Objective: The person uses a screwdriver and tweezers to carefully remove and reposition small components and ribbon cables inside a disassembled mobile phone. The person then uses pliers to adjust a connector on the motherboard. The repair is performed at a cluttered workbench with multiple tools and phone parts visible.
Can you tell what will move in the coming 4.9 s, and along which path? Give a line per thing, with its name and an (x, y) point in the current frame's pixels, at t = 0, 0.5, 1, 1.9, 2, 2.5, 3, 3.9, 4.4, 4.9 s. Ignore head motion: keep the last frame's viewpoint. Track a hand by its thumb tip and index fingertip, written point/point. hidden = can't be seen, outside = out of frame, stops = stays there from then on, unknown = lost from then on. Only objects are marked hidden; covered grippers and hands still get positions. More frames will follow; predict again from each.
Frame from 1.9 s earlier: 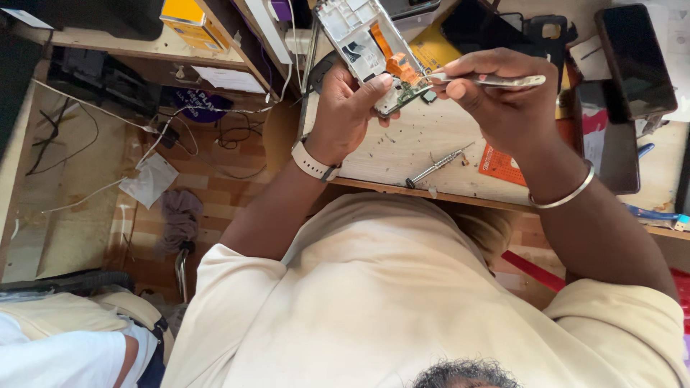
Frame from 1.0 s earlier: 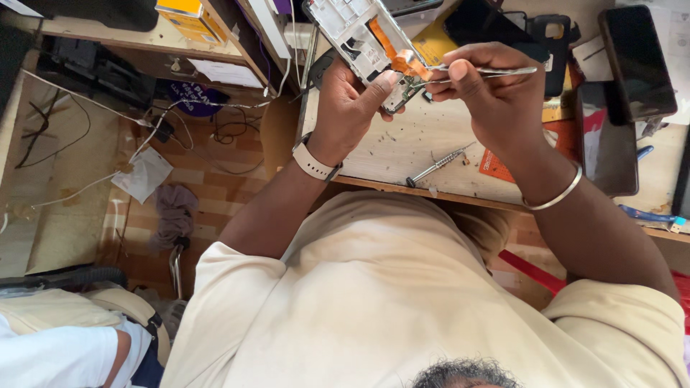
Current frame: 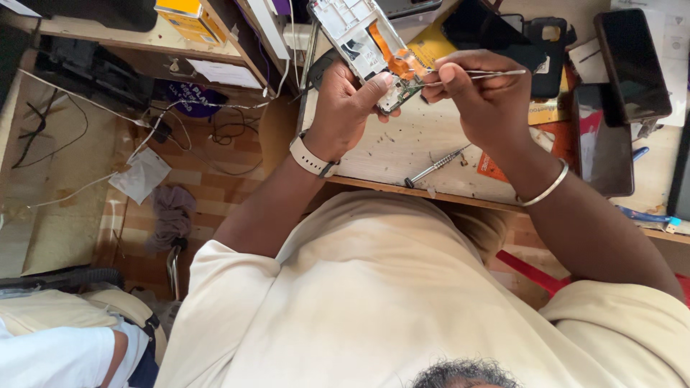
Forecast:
metal tweezers: (472, 77) (464, 92) (459, 99) (451, 106) (456, 94) (467, 71) (469, 68) (448, 99) (439, 110) (438, 101)
thin orange ribbon cable: (414, 64) (418, 59) (412, 58) (405, 47) (403, 51) (421, 63) (414, 61) (407, 48) (405, 45) (403, 35)
right hand: (448, 67)/(439, 65) (436, 84)/(433, 76) (430, 87)/(430, 77) (423, 90)/(422, 78) (428, 84)/(424, 74) (441, 64)/(429, 66) (443, 63)/(431, 66) (419, 84)/(420, 75) (414, 91)/(415, 76) (416, 86)/(418, 70)

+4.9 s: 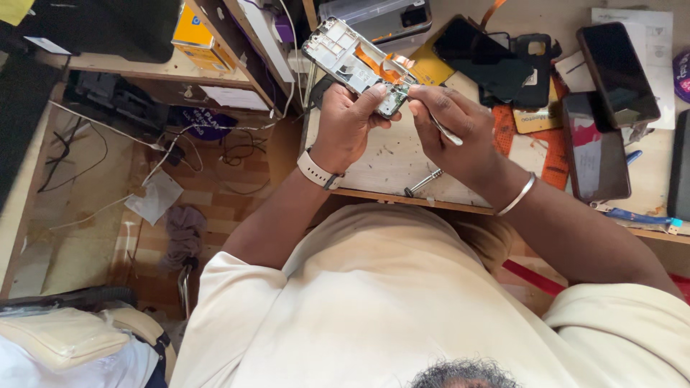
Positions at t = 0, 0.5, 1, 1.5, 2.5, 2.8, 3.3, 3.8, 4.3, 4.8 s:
metal tweezers: (433, 120) (429, 129) (448, 108) (444, 117) (448, 109) (446, 111) (455, 93) (455, 90) (448, 108) (439, 121)
thin orange ribbon cable: (400, 60) (404, 68) (400, 67) (392, 63) (389, 67) (395, 64) (393, 63) (387, 63) (383, 59) (382, 52)
right hand: (412, 106)/(413, 91) (411, 117)/(412, 97) (417, 101)/(419, 85) (414, 109)/(415, 91) (419, 99)/(419, 83) (416, 104)/(418, 86) (430, 94)/(425, 81) (434, 88)/(425, 76) (415, 103)/(418, 83) (408, 114)/(413, 93)

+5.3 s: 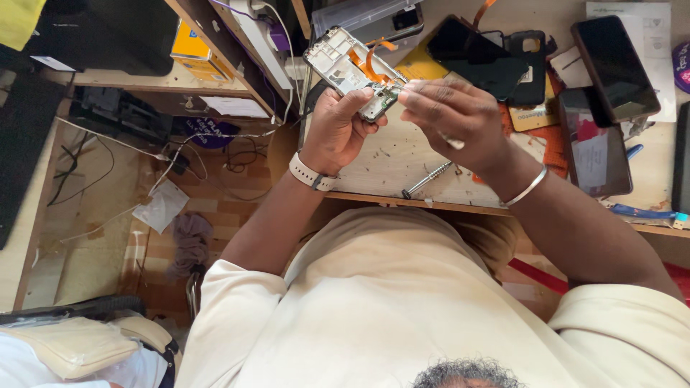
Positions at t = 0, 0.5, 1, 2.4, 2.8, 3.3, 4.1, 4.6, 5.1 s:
opened phone chassis: (355, 73) (351, 75) (353, 75) (356, 66) (357, 67) (357, 68) (359, 73) (368, 79) (371, 80)
metal tweezers: (433, 126) (434, 121) (441, 115) (439, 112) (447, 98) (473, 67) (466, 81) (461, 100) hidden
thin orange ribbon cable: (379, 46) (389, 61) (397, 53) (409, 57) (413, 49) (416, 64) (422, 87) stops
left hand: (368, 90)/(377, 87) (370, 94)/(380, 90) (374, 93)/(384, 90) (378, 86)/(391, 80) (382, 86)/(393, 78) (381, 89)/(391, 82) (382, 104)/(390, 101) (391, 114)/(395, 111) (392, 115)/(397, 110)
right hand: (405, 114)/(404, 95) (406, 113)/(403, 96) (410, 103)/(408, 86) (417, 96)/(414, 77) (419, 89)/(415, 69) (454, 59)/(454, 41) (459, 88)/(471, 73) (442, 86)/(441, 78) (443, 79)/(444, 76)

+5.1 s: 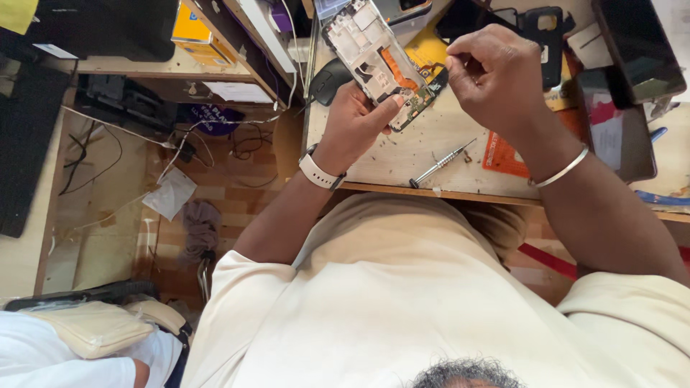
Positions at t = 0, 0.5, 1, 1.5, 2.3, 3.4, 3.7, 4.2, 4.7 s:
opened phone chassis: (377, 63) (379, 70) (376, 67) (384, 68) (394, 74) (375, 62) (375, 64) (369, 63) (357, 57)
thin orange ribbon cable: (431, 68) (428, 71) (427, 69) hidden hidden (437, 90) (434, 87) (451, 99) (451, 99)
left hand: (399, 99)/(404, 93) (399, 105)/(405, 98) (396, 101)/(401, 96) (403, 109)/(409, 94) (406, 120)/(410, 111) (392, 99)/(401, 86) (392, 101)/(400, 87) (388, 98)/(393, 86) (376, 84)/(390, 85)
right hand: (453, 59)/(454, 56) (446, 70)/(450, 67) (442, 70)/(441, 66) (420, 130)/(420, 105) (424, 136)/(427, 114) (446, 79)/(449, 73) (440, 85)/(442, 78) (468, 58)/(466, 56) (478, 62)/(484, 57)

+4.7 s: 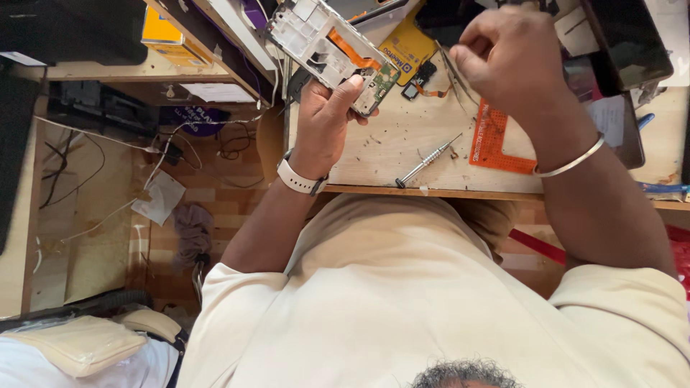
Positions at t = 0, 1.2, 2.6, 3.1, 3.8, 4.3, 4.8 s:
opened phone chassis: (335, 52) (333, 56) (357, 48) (356, 49) (339, 59) (336, 55) (331, 52)
blue-handled pliers: (663, 190) (663, 190) (661, 82) (427, 45) (431, 48) (410, 57) (412, 55)
left hand: (356, 80)/(371, 80) (356, 91)/(372, 92) (383, 76)/(397, 87) (380, 76)/(396, 86) (357, 79)/(375, 91) (358, 74)/(377, 86) (361, 75)/(377, 84)
right hand: (460, 52)/(467, 46) (611, 120)/(648, 113) outside (497, 45)/(488, 22) (449, 88)/outside (437, 94)/(476, 4) (437, 91)/(479, 5)

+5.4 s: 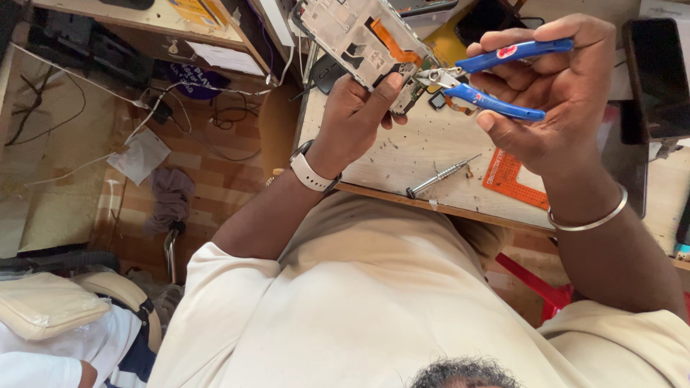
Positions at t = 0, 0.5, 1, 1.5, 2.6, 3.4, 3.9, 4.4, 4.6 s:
opened phone chassis: (363, 43) (366, 42) (368, 43) (372, 46) (366, 42) (351, 30) (365, 33) (341, 28) (346, 28)
blue-handled pliers: (488, 79) (487, 83) (486, 88) (487, 90) (521, 61) (512, 33) (453, 58) (467, 55) (451, 70)
left hand: (397, 80)/(407, 92) (403, 81)/(407, 101) (403, 81)/(408, 100) (402, 86)/(410, 94) (398, 77)/(404, 82) (380, 63)/(390, 65) (373, 66)/(396, 42) (376, 63)/(386, 67) (380, 65)/(390, 75)
right hand: (480, 111)/(540, 39) (475, 116)/(530, 46) (472, 123)/(527, 53) (472, 119)/(525, 53) (516, 93)/(581, 33) (561, 18)/(531, 26) (452, 82)/(455, 39) (450, 85)/(481, 46) (441, 103)/(470, 56)

